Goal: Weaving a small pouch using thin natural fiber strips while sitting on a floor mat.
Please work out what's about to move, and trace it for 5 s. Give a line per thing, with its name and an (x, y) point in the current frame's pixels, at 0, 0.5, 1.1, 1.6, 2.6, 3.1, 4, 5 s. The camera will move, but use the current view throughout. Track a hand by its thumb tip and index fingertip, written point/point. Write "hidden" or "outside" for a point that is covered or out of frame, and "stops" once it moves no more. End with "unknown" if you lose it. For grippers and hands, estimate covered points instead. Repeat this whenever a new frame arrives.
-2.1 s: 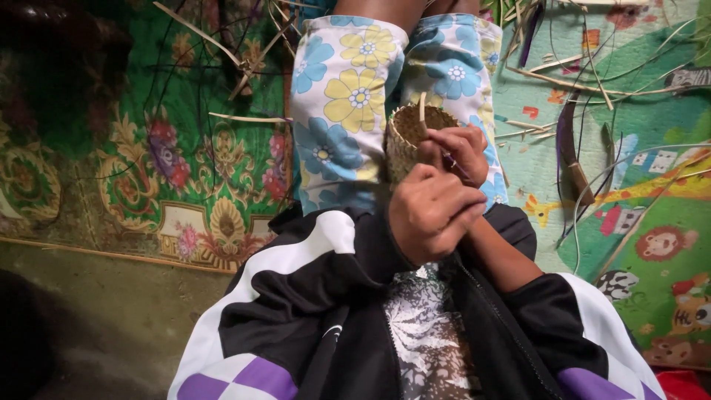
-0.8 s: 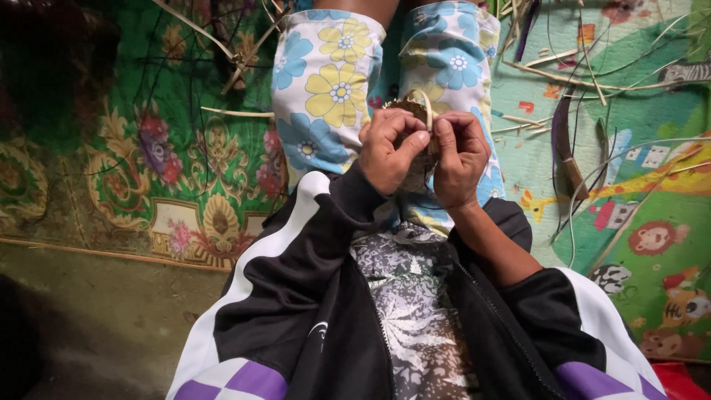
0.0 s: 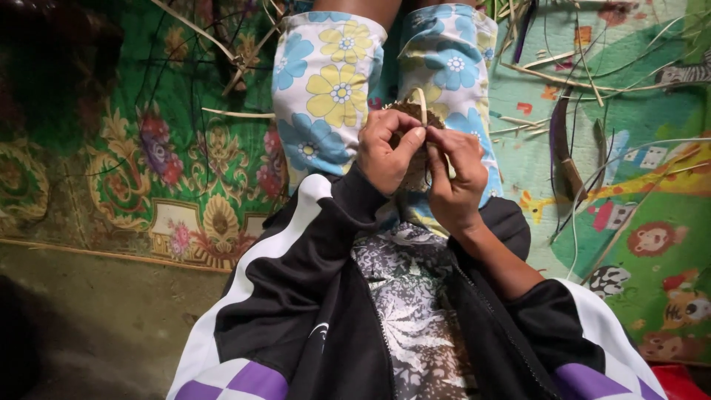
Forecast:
thin dark purple fiber strip: (428, 139) (431, 135) (448, 107) (433, 129) (444, 147) (437, 148) (457, 134) (434, 139)
left hand: (422, 132)/(418, 127) (429, 140)/(420, 133) (428, 142)/(420, 137) (430, 133)/(417, 134) (423, 145)/(419, 128) (434, 140)/(429, 137) (427, 135)/(423, 136) (433, 144)/(425, 115)
right hand: (429, 144)/(426, 130) (434, 140)/(431, 135) (429, 146)/(428, 136) (432, 138)/(429, 133) (446, 132)/(437, 134) (444, 131)/(441, 133) (488, 121)/(484, 131) (438, 139)/(434, 136)

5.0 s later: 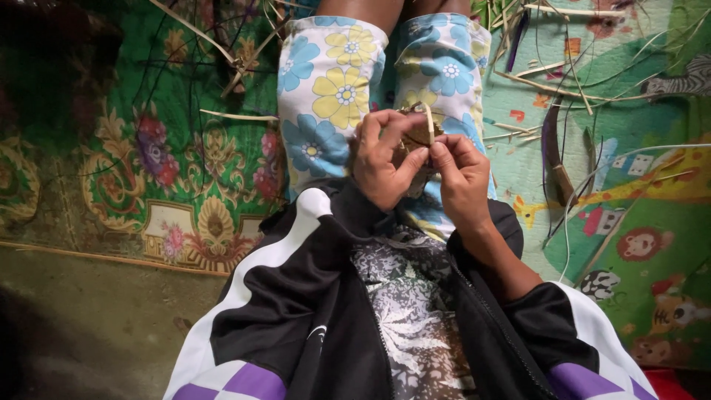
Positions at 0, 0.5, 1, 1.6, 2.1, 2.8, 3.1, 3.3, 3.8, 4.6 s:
thin dark purple fiber strip: (431, 144) (422, 148) (433, 166) (445, 163) (442, 158) (464, 121) (434, 140) (425, 146) (438, 135) (420, 147)
left hand: (430, 149)/(423, 121) (421, 147)/(410, 151) (450, 185)/(436, 187) (423, 157)/(425, 146) (424, 161)/(421, 151) (423, 153)/(421, 153) (421, 144)/(418, 144) (423, 146)/(419, 146) (432, 147)/(421, 134) (419, 147)/(411, 150)
right hand: (435, 144)/(431, 142) (419, 152)/(426, 143) (421, 149)/(428, 150) (440, 143)/(435, 148) (439, 145)/(437, 147) (499, 96)/(498, 109) (445, 148)/(439, 142) (431, 152)/(428, 141) (436, 153)/(430, 141) (422, 153)/(423, 145)

